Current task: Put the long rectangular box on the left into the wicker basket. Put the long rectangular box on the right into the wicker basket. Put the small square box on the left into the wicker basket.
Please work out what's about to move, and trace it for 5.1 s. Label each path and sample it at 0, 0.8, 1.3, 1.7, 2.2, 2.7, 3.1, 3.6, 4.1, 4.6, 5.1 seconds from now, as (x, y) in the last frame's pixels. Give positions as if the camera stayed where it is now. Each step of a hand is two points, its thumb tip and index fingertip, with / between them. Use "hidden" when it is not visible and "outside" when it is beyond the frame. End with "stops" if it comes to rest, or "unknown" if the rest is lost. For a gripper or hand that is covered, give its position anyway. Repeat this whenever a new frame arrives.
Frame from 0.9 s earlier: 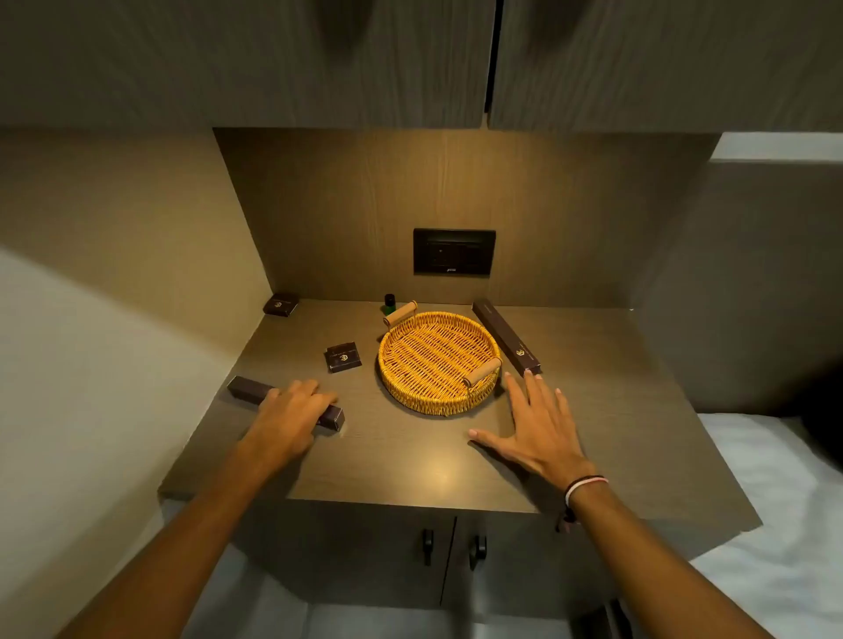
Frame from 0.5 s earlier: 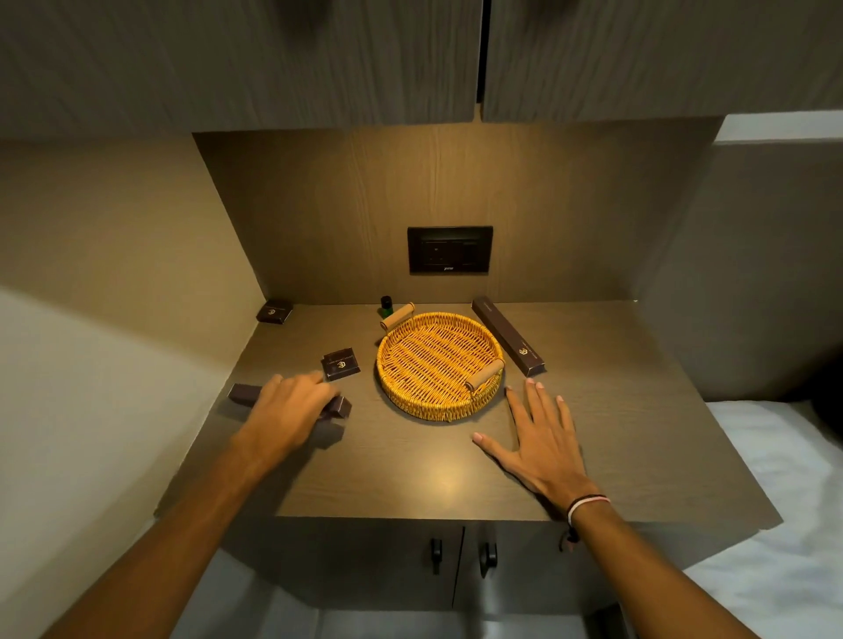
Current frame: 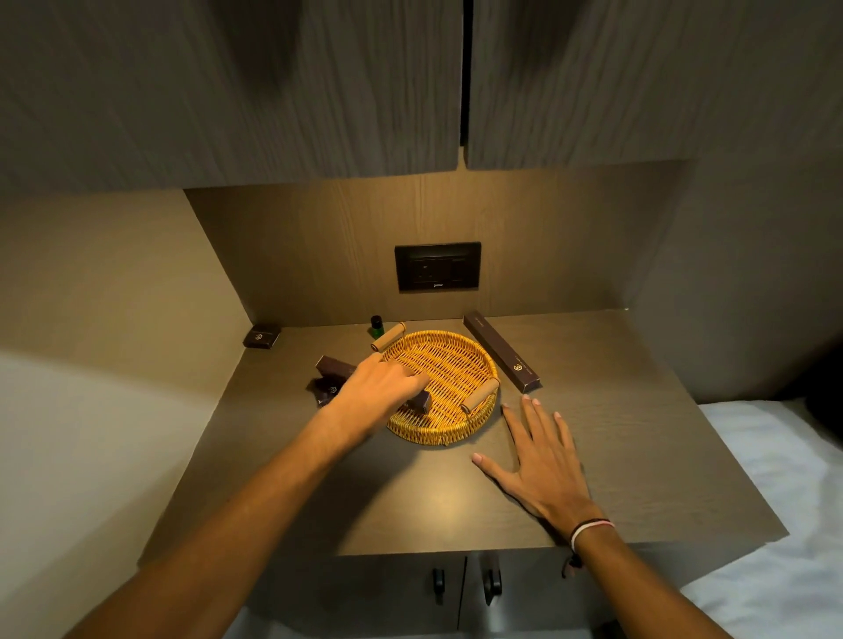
long dark brown box: (373, 383) (441, 403) stops
long dark brown box: (502, 352) (502, 352) (502, 352) (502, 352) (499, 334) (412, 352) (407, 352) (416, 343) stops
small square brown box: (325, 390) (325, 390) (325, 390) (325, 390) (325, 390) (325, 390) (325, 390) (332, 387) (363, 363) (413, 397) (403, 403)
left hand: (414, 402)/(426, 385) (476, 378)/(472, 372) (377, 373)/(375, 352) (316, 445)/(285, 404) (310, 450)/(285, 410) (310, 450)/(285, 410) (310, 450)/(286, 410) (328, 401)/(326, 369) (371, 376)/(361, 345) (417, 402)/(412, 382) (316, 345)/(311, 343)
right hand: (479, 453)/(508, 400) (480, 450)/(508, 400) (486, 451)/(508, 401) (526, 392)/(532, 390) (536, 341)/(530, 328) (446, 335)/(428, 323) (449, 329)/(429, 300) (522, 387)/(523, 365) (519, 389)/(524, 368) (519, 389)/(523, 369) (510, 399)/(507, 374)

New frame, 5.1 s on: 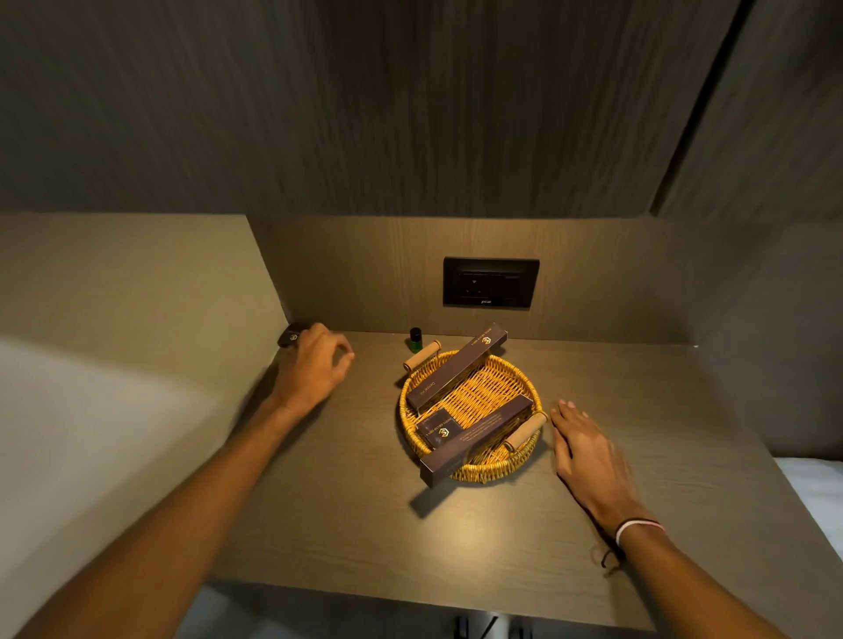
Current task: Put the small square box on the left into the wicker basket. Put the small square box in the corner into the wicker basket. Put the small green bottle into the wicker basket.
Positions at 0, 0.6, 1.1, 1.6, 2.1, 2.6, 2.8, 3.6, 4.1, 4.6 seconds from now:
small square brown box: (292, 336) (308, 334) (346, 347) (481, 397) (462, 409) stops
small green bottle: (415, 340) (415, 340) (415, 340) (415, 340) (415, 340) (418, 337) (420, 335) (508, 369) stops
left hand: (351, 356)/(347, 352) (326, 356)/(315, 335) (362, 362)/(354, 337) (491, 405)/(488, 379) (478, 384)/(465, 377) (418, 339)/(424, 319) (420, 344)/(421, 340) (503, 374)/(514, 367) (500, 354)/(512, 330) (437, 347)/(440, 338)
right hand: (557, 436)/(555, 408) (548, 431)/(549, 402) (547, 431)/(549, 402) (546, 431)/(547, 402) (548, 430)/(549, 402) (548, 430)/(552, 403) (548, 430)/(553, 404) (548, 430)/(551, 404) (548, 428)/(551, 403) (520, 399)/(542, 405)

